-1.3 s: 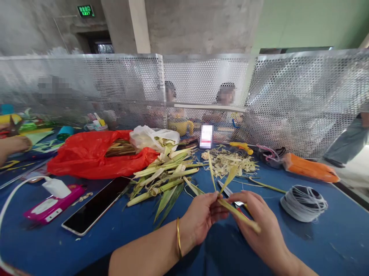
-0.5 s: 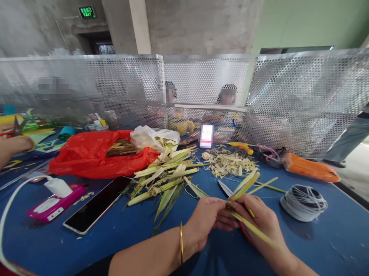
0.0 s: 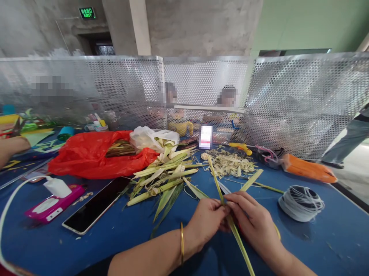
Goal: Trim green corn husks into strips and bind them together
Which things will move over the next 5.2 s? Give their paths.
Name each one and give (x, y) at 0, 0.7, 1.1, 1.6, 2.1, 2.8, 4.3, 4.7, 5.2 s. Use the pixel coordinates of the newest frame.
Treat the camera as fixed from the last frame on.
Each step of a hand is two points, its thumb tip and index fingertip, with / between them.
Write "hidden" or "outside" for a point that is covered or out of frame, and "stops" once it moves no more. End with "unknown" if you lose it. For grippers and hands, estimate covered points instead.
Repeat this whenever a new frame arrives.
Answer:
interwoven green corn husk strips: (225, 206) (223, 209) (227, 214) (215, 196) (215, 194) (217, 201) (217, 202) (217, 205) (216, 200)
left hand: (236, 205)/(236, 218) (231, 201)/(232, 215) (235, 210)/(236, 222) (218, 188)/(223, 194) (215, 189)/(222, 189) (225, 196)/(227, 202) (222, 195)/(226, 198) (226, 200)/(227, 203) (223, 195)/(227, 200)
right hand: (232, 204)/(224, 201) (238, 203)/(228, 197) (237, 199)/(230, 195) (235, 205)/(231, 212) (235, 204)/(233, 214) (219, 231)/(209, 224) (239, 200)/(231, 199) (222, 233)/(210, 226) (229, 206)/(223, 199)

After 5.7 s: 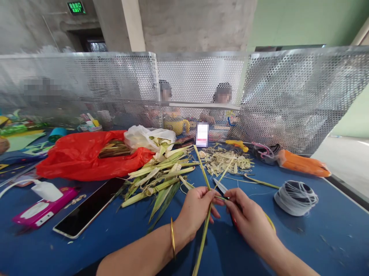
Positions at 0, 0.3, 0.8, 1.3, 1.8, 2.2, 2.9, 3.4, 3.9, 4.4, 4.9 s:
interwoven green corn husk strips: (212, 195) (212, 194) (218, 197) (217, 198) (213, 192) (216, 198) (217, 201) (206, 193) (213, 198) (220, 203) (216, 200)
left hand: (217, 191)/(221, 196) (216, 189)/(221, 193) (222, 194)/(229, 199) (222, 195)/(228, 199) (216, 189)/(222, 192) (224, 196)/(228, 201) (221, 202)/(225, 206) (208, 187)/(212, 188) (218, 190)/(222, 195) (225, 194)/(233, 197) (220, 189)/(227, 193)
right hand: (227, 200)/(223, 202) (224, 203)/(221, 210) (226, 202)/(222, 208) (228, 196)/(225, 200) (224, 206)/(230, 216) (240, 190)/(237, 187) (230, 219)/(226, 221) (218, 226)/(208, 220) (216, 239)/(201, 229) (237, 193)/(237, 195) (232, 192)/(232, 199)

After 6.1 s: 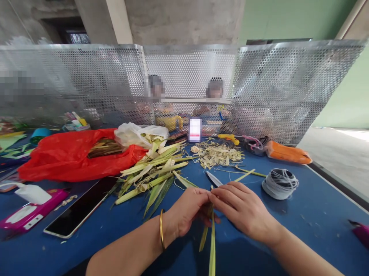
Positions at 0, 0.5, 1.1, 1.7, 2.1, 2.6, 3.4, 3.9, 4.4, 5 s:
interwoven green corn husk strips: (211, 199) (215, 202) (215, 200) (208, 196) (216, 192) (209, 183) (209, 185) (209, 187) (214, 196) (224, 214)
left hand: (218, 202)/(222, 207) (215, 201)/(224, 208) (224, 208)/(231, 210) (215, 190)/(217, 190) (222, 200)/(225, 204) (216, 189)/(218, 196) (217, 190)/(216, 197) (214, 191)/(216, 200) (216, 202)/(219, 214) (220, 220)/(222, 233)
right hand: (219, 208)/(209, 201) (221, 204)/(213, 199) (220, 191)/(215, 195) (215, 207)/(206, 206) (223, 187)/(219, 194) (222, 188)/(219, 187) (222, 188)/(234, 207) (219, 193)/(235, 208) (218, 192)/(218, 192) (215, 202)/(219, 205)

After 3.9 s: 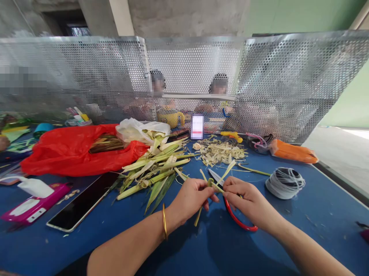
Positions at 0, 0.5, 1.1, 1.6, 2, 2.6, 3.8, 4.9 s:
interwoven green corn husk strips: (212, 185) (217, 194) (226, 213) (231, 220) (219, 194) (207, 190) (206, 186) (215, 194)
left hand: (217, 189)/(218, 198) (219, 201)/(222, 213) (223, 219)/(225, 232) (238, 234)/(236, 248) (226, 197)/(227, 214) (219, 189)/(215, 199) (216, 182)/(218, 187) (220, 187)/(223, 202)
right hand: (222, 191)/(239, 207) (221, 190)/(221, 190) (217, 200)/(222, 203) (231, 173)/(232, 180) (228, 181)/(223, 182) (210, 217)/(202, 213) (213, 194)/(212, 200) (220, 184)/(223, 195)

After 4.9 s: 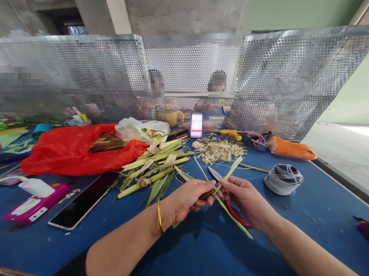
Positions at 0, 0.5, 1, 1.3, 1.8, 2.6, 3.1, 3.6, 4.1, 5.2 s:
interwoven green corn husk strips: (214, 191) (218, 202) (225, 213) (214, 186) (211, 181) (207, 182) (212, 189) (213, 188) (208, 179) (209, 178)
left hand: (219, 184)/(223, 199) (227, 200)/(227, 213) (238, 215)/(240, 236) (216, 180)/(223, 190) (219, 185)/(222, 184) (211, 179)/(213, 185) (215, 179)/(218, 193) (217, 185)/(221, 193) (217, 184)/(218, 182) (212, 173)/(216, 180)
right hand: (220, 181)/(222, 191) (222, 181)/(230, 194) (215, 189)/(224, 199) (228, 186)/(220, 182) (214, 206)/(213, 214) (216, 196)/(228, 211) (217, 180)/(217, 190) (225, 175)/(225, 184) (213, 206)/(210, 215) (220, 185)/(224, 199)

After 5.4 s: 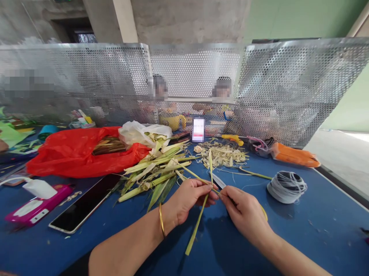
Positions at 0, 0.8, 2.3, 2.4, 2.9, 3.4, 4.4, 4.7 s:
interwoven green corn husk strips: (212, 186) (215, 187) (215, 195) (216, 195) (223, 216) (212, 196) (212, 193) (218, 193)
left hand: (217, 187)/(218, 190) (217, 187)/(218, 188) (219, 191)/(220, 198) (220, 192)/(221, 198) (231, 210)/(231, 223) (216, 187)/(220, 201) (224, 198)/(223, 195) (225, 193)/(227, 192)
right hand: (222, 194)/(223, 205) (230, 187)/(223, 191) (218, 197)/(217, 206) (218, 196)/(219, 207) (222, 192)/(221, 197) (222, 205)/(220, 208) (208, 220)/(205, 223) (223, 192)/(222, 198)

